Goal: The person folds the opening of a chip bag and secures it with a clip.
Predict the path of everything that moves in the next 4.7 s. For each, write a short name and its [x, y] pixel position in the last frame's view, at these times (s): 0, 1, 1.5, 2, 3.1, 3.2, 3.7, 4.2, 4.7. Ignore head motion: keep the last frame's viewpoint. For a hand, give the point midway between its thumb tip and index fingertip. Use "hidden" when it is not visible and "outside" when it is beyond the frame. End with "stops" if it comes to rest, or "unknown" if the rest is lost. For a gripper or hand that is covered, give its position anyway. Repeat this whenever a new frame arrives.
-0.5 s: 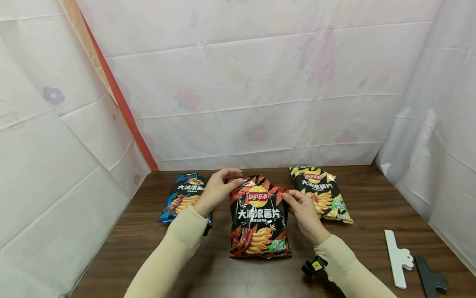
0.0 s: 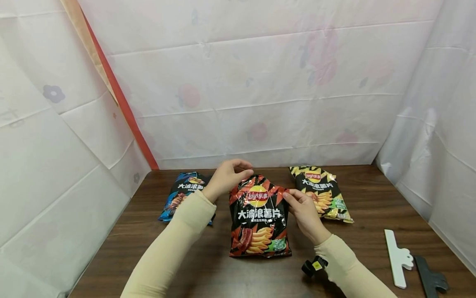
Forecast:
left hand: [247, 171] [253, 181] [254, 180] [253, 180] [252, 179] [252, 179] [254, 180] [258, 175] [252, 181]

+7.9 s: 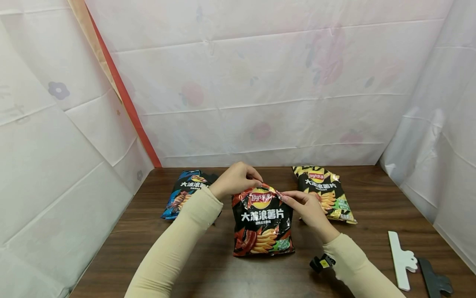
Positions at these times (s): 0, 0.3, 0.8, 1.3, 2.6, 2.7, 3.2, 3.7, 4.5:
right hand: [275, 196] [275, 199] [275, 201] [277, 203] [280, 205] [280, 204] [280, 204] [280, 203] [295, 198]

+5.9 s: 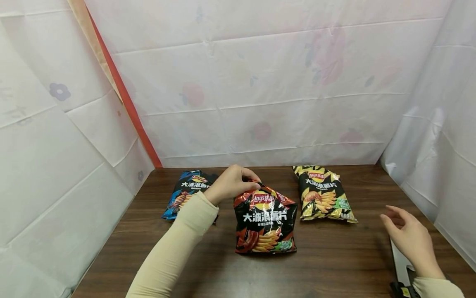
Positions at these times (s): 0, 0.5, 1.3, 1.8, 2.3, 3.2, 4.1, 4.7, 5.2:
white bag clip: [402, 262] [402, 262] [402, 262] [402, 261] [402, 259] [398, 256] [394, 252] [390, 247] [382, 237]
right hand: [381, 211] [388, 226] [392, 243] unknown

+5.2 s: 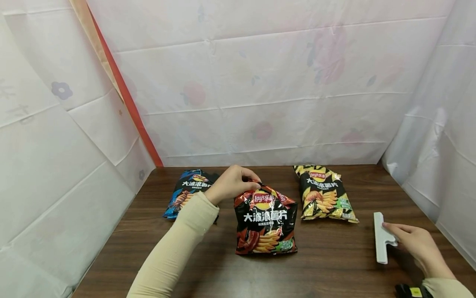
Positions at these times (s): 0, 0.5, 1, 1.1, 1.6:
white bag clip: [383, 238] [371, 224] [356, 208] [353, 206] [337, 194]
right hand: [384, 225] [369, 214] [354, 199] [349, 197] [334, 187]

